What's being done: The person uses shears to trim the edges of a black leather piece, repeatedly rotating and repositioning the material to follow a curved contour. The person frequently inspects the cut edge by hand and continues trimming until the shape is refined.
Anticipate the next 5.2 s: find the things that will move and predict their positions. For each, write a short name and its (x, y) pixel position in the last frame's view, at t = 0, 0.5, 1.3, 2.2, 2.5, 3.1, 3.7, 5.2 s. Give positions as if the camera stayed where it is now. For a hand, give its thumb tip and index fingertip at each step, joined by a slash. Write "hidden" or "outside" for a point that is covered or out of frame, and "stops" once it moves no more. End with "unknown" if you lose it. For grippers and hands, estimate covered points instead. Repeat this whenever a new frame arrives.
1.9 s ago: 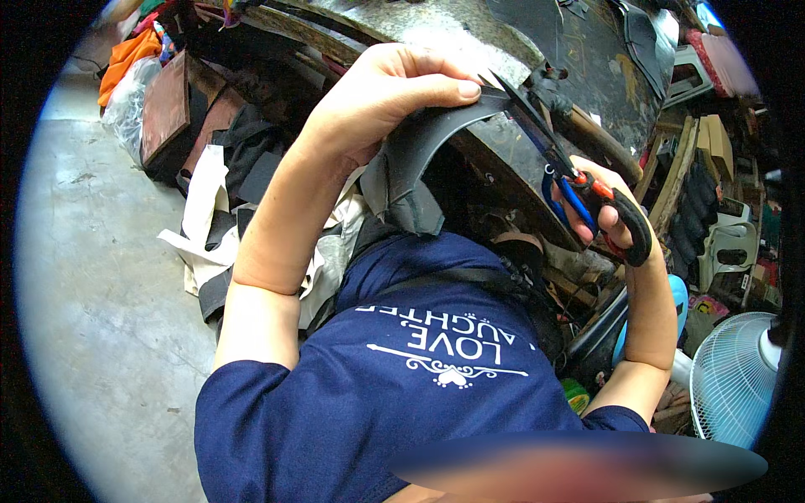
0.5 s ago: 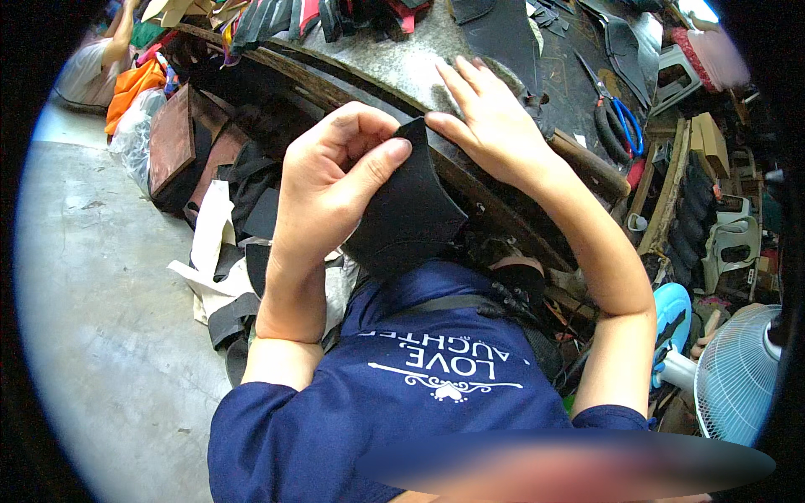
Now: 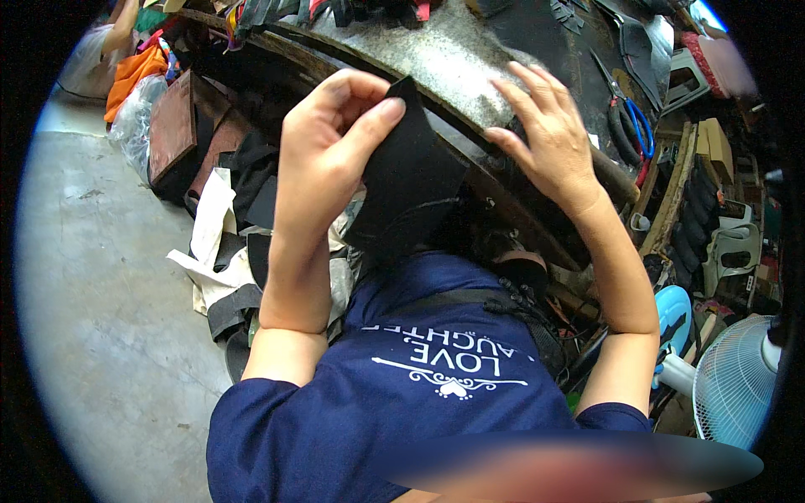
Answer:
black leather shoe upper: (402, 179) (471, 173) (497, 163) (485, 180) (492, 175) (484, 178) stops
left hand: (398, 101)/(394, 95) (469, 67)/(481, 67) (486, 123)/(490, 109) (480, 140)/(477, 130) (481, 134)/(482, 121) (487, 133)/(486, 125) (502, 130)/(501, 121) (516, 111)/(514, 101)
right hand: (500, 121)/(503, 82) (496, 142)/(483, 119) (513, 136)/(501, 123) (506, 149)/(492, 139) (516, 141)/(496, 130) (502, 147)/(489, 137) (505, 142)/(491, 133) (503, 137)/(499, 150)

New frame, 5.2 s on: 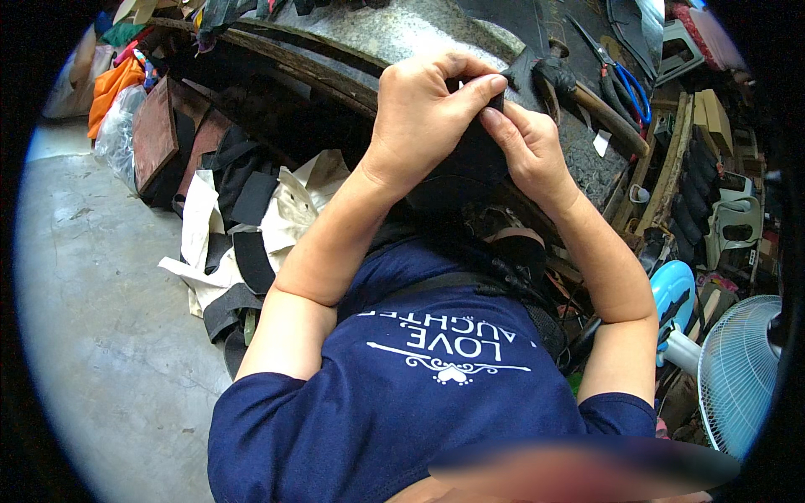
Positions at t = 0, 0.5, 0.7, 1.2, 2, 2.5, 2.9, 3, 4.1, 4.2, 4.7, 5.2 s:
black leather shoe upper: (468, 161) (468, 164) (464, 165) (460, 171) (420, 154) (424, 154) (430, 155) (434, 151) (438, 153) (439, 155) (425, 159) (380, 128)
wooden-handled hammer: (585, 101) (585, 101) (585, 101) (585, 101) (567, 86) (606, 57) (572, 33) (528, 62) (506, 71) (533, 57) (552, 57) (563, 94)
left hand: (494, 83)/(492, 73) (500, 79)/(493, 77) (499, 78)/(495, 74) (499, 81)/(494, 73) (407, 109)/(403, 87) (404, 105)/(400, 80) (412, 101)/(405, 74) (414, 99)/(409, 73) (425, 96)/(419, 73) (425, 100)/(419, 76) (407, 107)/(399, 82) (348, 88)/(340, 62)
right hand: (482, 112)/(480, 125) (481, 112)/(479, 126) (478, 116)/(479, 126) (475, 120)/(481, 132) (560, 83)/(571, 60) (622, 94)/(611, 59) (592, 56)/(581, 29) (536, 73)/(540, 56) (516, 84)/(516, 58) (540, 67)/(546, 44) (562, 76)/(568, 45) (570, 110)/(569, 78)

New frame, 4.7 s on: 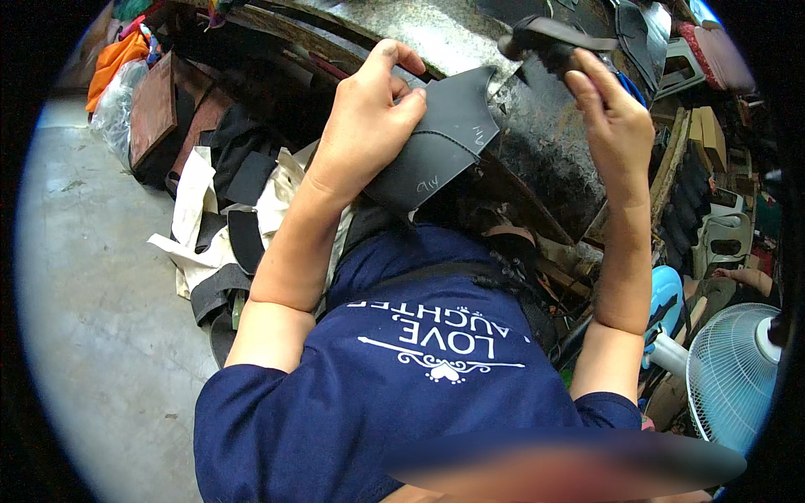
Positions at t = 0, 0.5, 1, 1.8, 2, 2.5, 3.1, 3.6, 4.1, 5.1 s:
black leather shoe upper: (434, 145) (395, 109) (512, 181) (556, 124) (562, 130) (563, 108) stops
wooden-handled hammer: (563, 59) (570, 95) (554, 95) hidden hidden hidden hidden hidden hidden hidden
left hand: (422, 93)/(415, 68) (368, 67)/(362, 42) (517, 149)/(511, 102) (523, 112)/(527, 99) (534, 119)/(540, 106) (452, 90)/(455, 60) (464, 116)/(464, 96) (460, 112)/(457, 91) (454, 114)/(453, 100) (457, 114)/(456, 94)
right hand: (571, 78)/(579, 50) (575, 111)/(577, 81) (532, 174)/(536, 125) (554, 214)/(548, 184) (570, 139)/(553, 123) (576, 115)/(557, 110) stops

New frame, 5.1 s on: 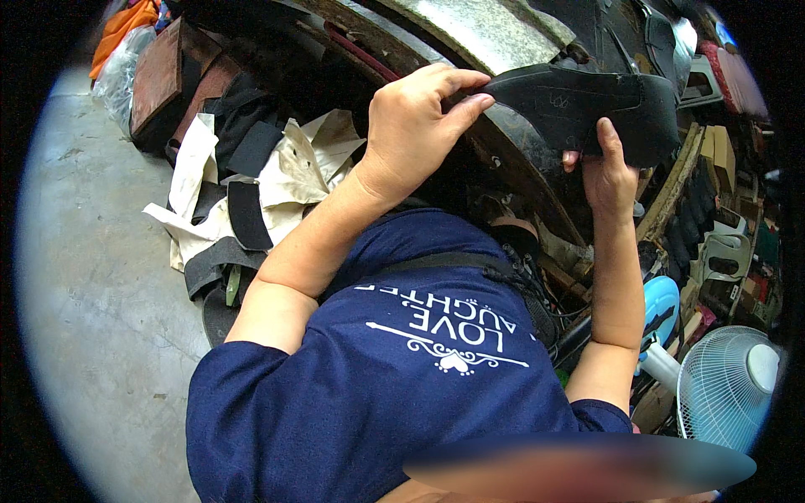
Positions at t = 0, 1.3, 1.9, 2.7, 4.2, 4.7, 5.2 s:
black leather shoe upper: (589, 111) (584, 110) (582, 108) (591, 105) (590, 108) (586, 109) (525, 105)
left hand: (483, 99)/(483, 78) (469, 94)/(469, 84) (470, 91)/(472, 80) (495, 91)/(495, 80) (532, 81)/(535, 76) (497, 66)/(517, 65) (457, 84)/(451, 47)
right hand: (603, 120)/(586, 108) (595, 120)/(580, 113) (592, 118)/(581, 107) (591, 119)/(581, 107) (584, 118)/(575, 105) (594, 123)/(579, 105) (506, 192)/(513, 168)

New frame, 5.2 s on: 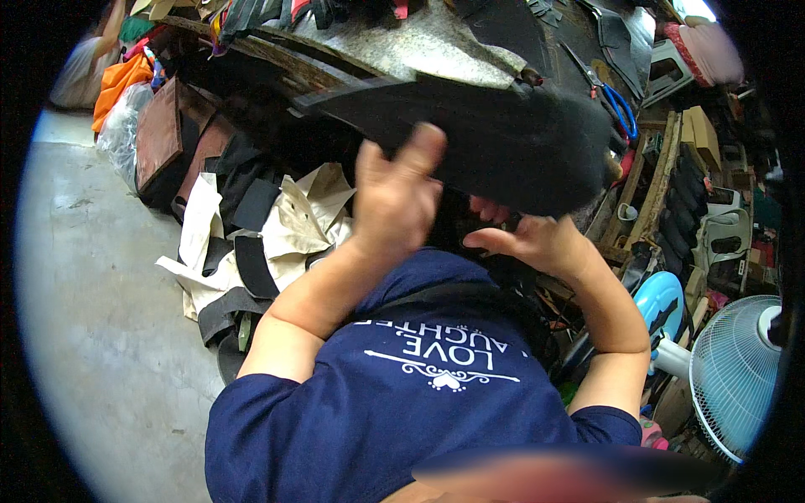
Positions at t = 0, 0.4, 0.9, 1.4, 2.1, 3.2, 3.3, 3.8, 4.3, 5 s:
black leather shoe upper: (484, 138) (395, 160) (418, 162) (421, 162) (422, 154) outside outside outside stops
black leather shoe upper with red lining: (497, 25) (497, 25) (497, 25) (497, 25) (497, 25) (497, 25) (497, 25) (497, 25) outside (450, 158)
wooden-handled hammer: (535, 79) (556, 120) (512, 79) (532, 66) (550, 86) (552, 142) stops
left hand: (418, 132)/(410, 99) (417, 99)/(407, 51) (435, 104)/(427, 67) (431, 104)/(430, 69) (434, 97)/(431, 65) (467, 71)/(457, 23) (462, 73)/(459, 34) (473, 79)/(466, 44) (477, 80)/(468, 49) (317, 81)/(390, 63)
right hand: (478, 221)/(482, 198) (567, 140)/(577, 116) (533, 87)/(527, 54) (553, 91)/(552, 56) (559, 118)/(559, 80) unknown

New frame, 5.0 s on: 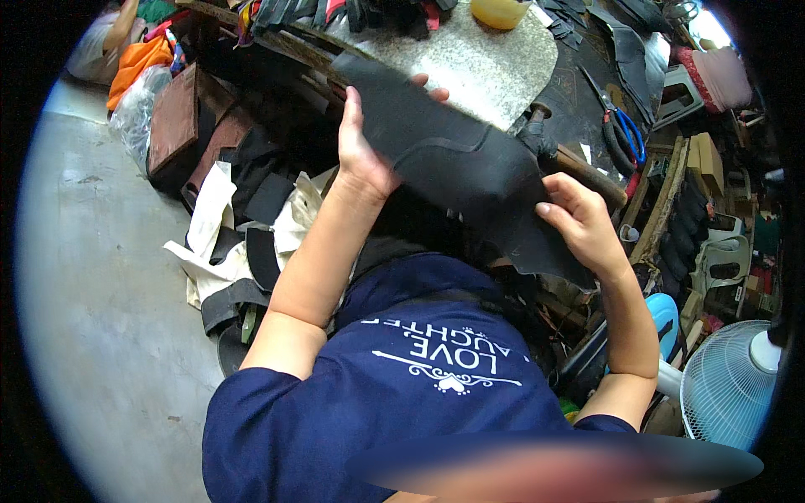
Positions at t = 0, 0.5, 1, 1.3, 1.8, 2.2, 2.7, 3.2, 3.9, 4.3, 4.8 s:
black leather shoe upper with red lining: (472, 170) (431, 197) (439, 224) (437, 228) (437, 235) (439, 239) (441, 240) (396, 199) (446, 124) (517, 208) (473, 201)
shears with blue and black handles: (613, 119) (615, 121) (631, 133) (555, 210) (555, 218) (556, 225) (559, 215) (618, 128) stops
left hand: (345, 82)/(418, 73) (454, 153)/(466, 111) (480, 165)/(495, 135) (477, 174)/(498, 142) (477, 184)/(502, 151) (479, 186)/(505, 156) (480, 187)/(506, 155) (378, 87)/(406, 42) (329, 78)/(325, 62) (491, 205)/(518, 149) (488, 158)/(484, 144)
right hand: (537, 206)/(537, 187) (629, 147)/(632, 132) (630, 150)/(628, 132) (581, 240)/(547, 222) (557, 253)/(550, 229) (557, 265)/(549, 230) (571, 236)/(554, 232) (617, 138)/(632, 142) (559, 179)/(557, 167) (540, 207)/(537, 186) (622, 145)/(631, 138)

